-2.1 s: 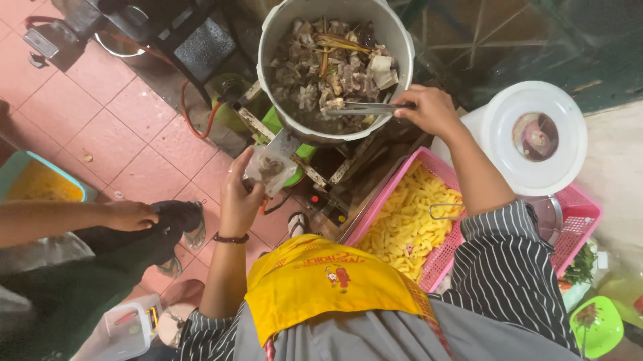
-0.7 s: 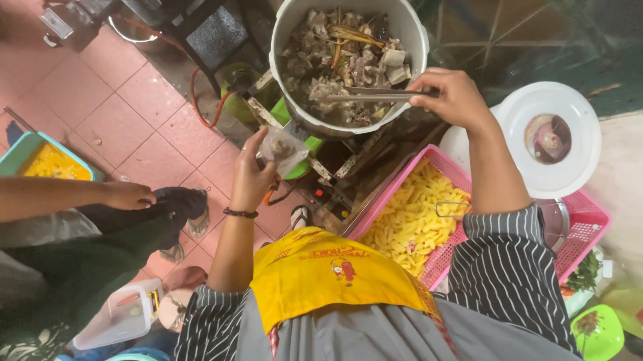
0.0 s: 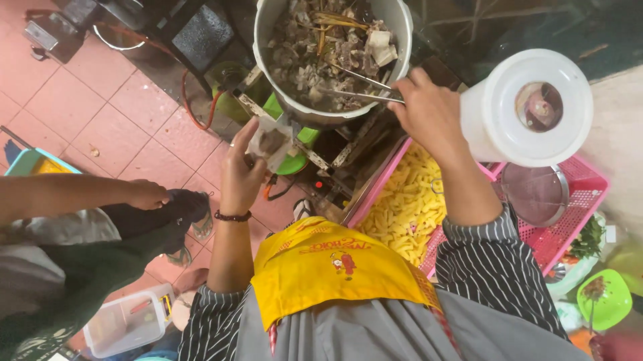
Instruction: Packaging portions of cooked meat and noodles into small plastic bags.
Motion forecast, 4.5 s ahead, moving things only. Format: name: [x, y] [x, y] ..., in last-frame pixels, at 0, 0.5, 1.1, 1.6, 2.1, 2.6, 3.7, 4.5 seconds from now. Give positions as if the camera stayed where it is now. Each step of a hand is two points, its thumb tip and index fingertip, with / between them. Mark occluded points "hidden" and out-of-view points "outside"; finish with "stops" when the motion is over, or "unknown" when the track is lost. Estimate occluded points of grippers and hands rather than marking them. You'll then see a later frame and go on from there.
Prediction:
metal tongs: [367, 86] [353, 96] hidden hidden hidden hidden hidden hidden
small clear bag of meat: [271, 143] [336, 179] [516, 303] outside [530, 353] [523, 351] [514, 343] [523, 349]
pink basket of yellow noodle strips: [407, 211] [407, 211] [407, 211] [407, 211] [423, 215] [406, 195] [512, 266] [512, 266]
left hand: [259, 162]/[256, 121] [308, 202]/[328, 160] [498, 290]/[537, 288] [549, 353]/outside [395, 230]/[391, 210] [354, 208]/[361, 184] [471, 262]/[473, 247] [459, 270]/[479, 259]
right hand: [390, 106]/[394, 89] [368, 171]/[376, 169] [530, 326]/[534, 331] outside outside outside [532, 360]/[525, 356] outside

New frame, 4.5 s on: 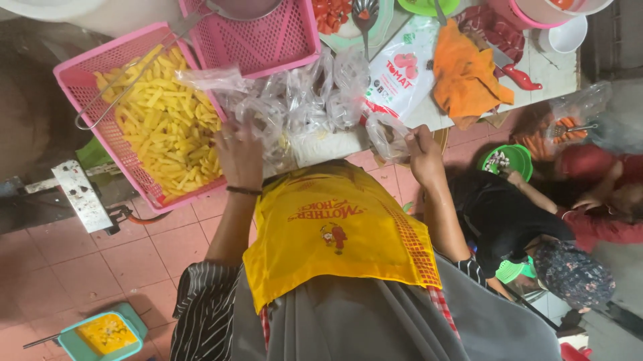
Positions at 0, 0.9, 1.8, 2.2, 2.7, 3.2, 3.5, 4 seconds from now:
small clear bag of meat: [388, 137] [387, 139] [392, 143] [367, 138] [337, 121] stops
white and red tomato sauce pouch: [399, 72] [399, 72] [399, 72] [399, 72] [390, 65] [391, 78] [391, 65] [384, 67]
bunch of filled clear plastic bags: [293, 105] [300, 106] [278, 109] [283, 107] [272, 107] stops
left hand: [253, 138]/[249, 113] [263, 120]/[261, 120] [321, 100]/[316, 85] [295, 105]/[298, 99] [330, 152]/[336, 140] [304, 152]/[309, 138] [284, 157]/[286, 144] [263, 152]/[265, 138]
right hand: [409, 135]/[412, 139] [408, 137]/[410, 142] [413, 144]/[414, 149] [383, 144]/[381, 136] [370, 109]/[369, 98] [404, 106]/[403, 86] [367, 85]/[369, 77] [369, 89]/[370, 84]

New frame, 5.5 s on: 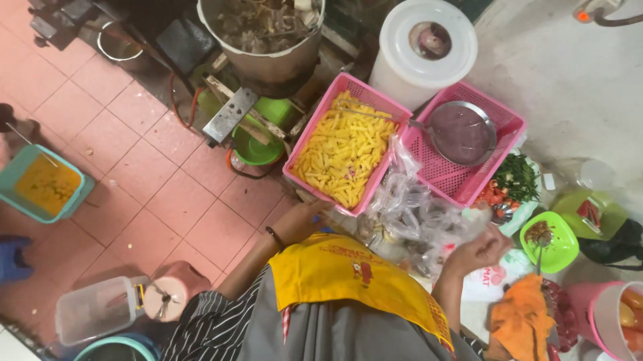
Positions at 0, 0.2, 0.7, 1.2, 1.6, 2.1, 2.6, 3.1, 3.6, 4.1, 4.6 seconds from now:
small clear plastic bag: [470, 225] [327, 208] [256, 210] [234, 217] [246, 217] [255, 189] [255, 220] [273, 212] [265, 209] [260, 209] [319, 205]
left hand: [323, 224]/[331, 208] [317, 236]/[316, 202] [251, 227]/[251, 218] [250, 223]/[242, 230] [269, 229]/[261, 230] [252, 227]/[244, 220] [264, 226]/[269, 221] [256, 230]/[267, 236] [249, 216]/[251, 204] [253, 221]/[252, 215] [310, 223]/[320, 218]
right hand: [487, 234]/[486, 228] [341, 213]/[335, 195] [263, 217]/[252, 194] [256, 211]/[251, 195] [257, 227]/[238, 193] [274, 182]/[284, 183] [272, 191]/[260, 209] [290, 183]/[282, 199] [277, 201]/[265, 195] [246, 225]/[241, 220] [313, 220]/[313, 203]

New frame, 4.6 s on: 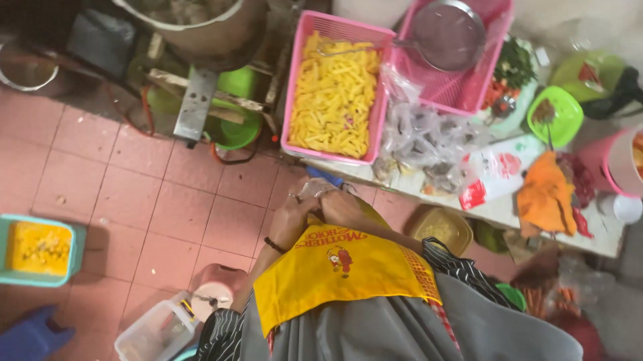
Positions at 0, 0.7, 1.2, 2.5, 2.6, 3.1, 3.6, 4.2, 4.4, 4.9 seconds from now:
small clear plastic bag: [313, 190] [365, 175] [404, 157] [442, 150] [450, 145] [455, 151] [424, 124] [423, 127] [426, 126] [408, 119]
metal serving spoon: hidden [552, 109] [516, 114] [544, 117] [550, 116] [543, 125] [587, 127] [570, 121] [575, 119] [502, 83]
left hand: [311, 210]/[319, 202] [347, 165]/[353, 154] [385, 153]/[391, 146] [421, 141]/[433, 128] [428, 137]/[438, 125] [434, 135]/[444, 117] [405, 134]/[417, 95] [405, 121]/[415, 104] [404, 123]/[416, 99] [388, 123]/[394, 98]
right hand: [313, 207]/[306, 189] [522, 129]/[523, 125] [490, 141]/[503, 141] [522, 149]/[524, 143] [529, 153]/[530, 146] [519, 172]/[519, 158] [595, 148]/[592, 141] [554, 152]/[560, 144] [557, 153]/[564, 143] [523, 133]/[522, 116]

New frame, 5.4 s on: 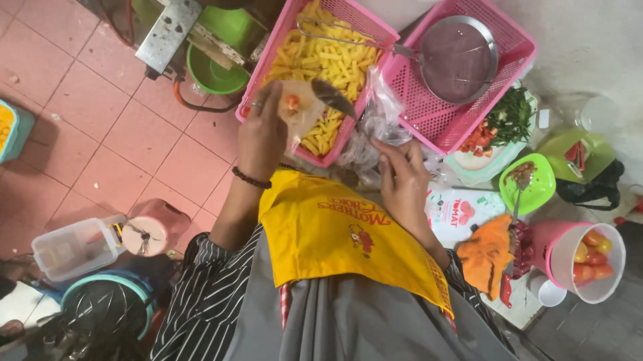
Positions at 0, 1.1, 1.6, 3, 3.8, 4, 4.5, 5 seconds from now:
small clear plastic bag: [298, 108] [213, 88] [226, 91] [213, 80] [98, 80] [79, 80] [67, 32] [97, 10]
metal serving spoon: [340, 103] [313, 111] [315, 107] [297, 83] [292, 98] stops
left hand: [276, 117]/[279, 84] [191, 95]/[191, 65] [205, 99]/[206, 69] [195, 102]/[186, 59] [79, 96]/[69, 62] [62, 94]/[53, 65] [47, 51]/[36, 17] [80, 19]/outside
right hand: [384, 158]/[377, 139] [343, 140]/[342, 133] [344, 140]/[344, 133] [329, 127]/[327, 117] outside outside outside outside

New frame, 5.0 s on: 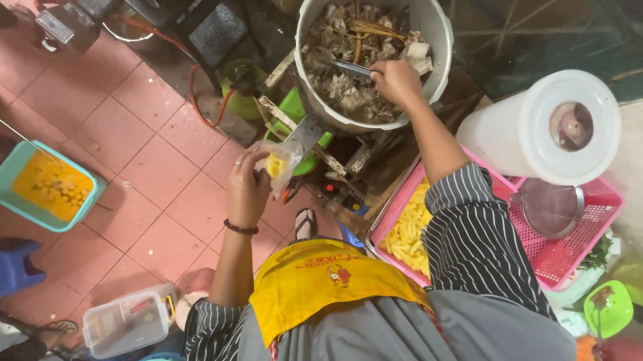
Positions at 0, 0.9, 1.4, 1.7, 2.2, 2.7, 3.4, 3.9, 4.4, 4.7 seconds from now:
metal tongs: [354, 68] [345, 148] [368, 102] [364, 104] [376, 77] [404, 90] [390, 112] [366, 90] [374, 102] [379, 90]
small clear plastic bag: [278, 164] [304, 141] [277, 173] [264, 185] [269, 177] [268, 181] [256, 184] [253, 189] [259, 186] [254, 190]
left hand: [263, 171]/[265, 153] [293, 149]/[288, 115] [271, 185]/[261, 153] [260, 196]/[248, 166] [263, 190]/[255, 158] [261, 195]/[252, 163] [250, 200]/[239, 169] [249, 204]/[238, 175] stops
right hand: [372, 74]/[372, 69] [369, 162]/[364, 141] [393, 103]/[394, 98] [390, 96]/[387, 93] [411, 83]/[408, 76] [423, 89]/[426, 90] [407, 119]/[406, 102] [392, 96]/[393, 80] [393, 100]/[393, 92] [407, 90]/[409, 81]

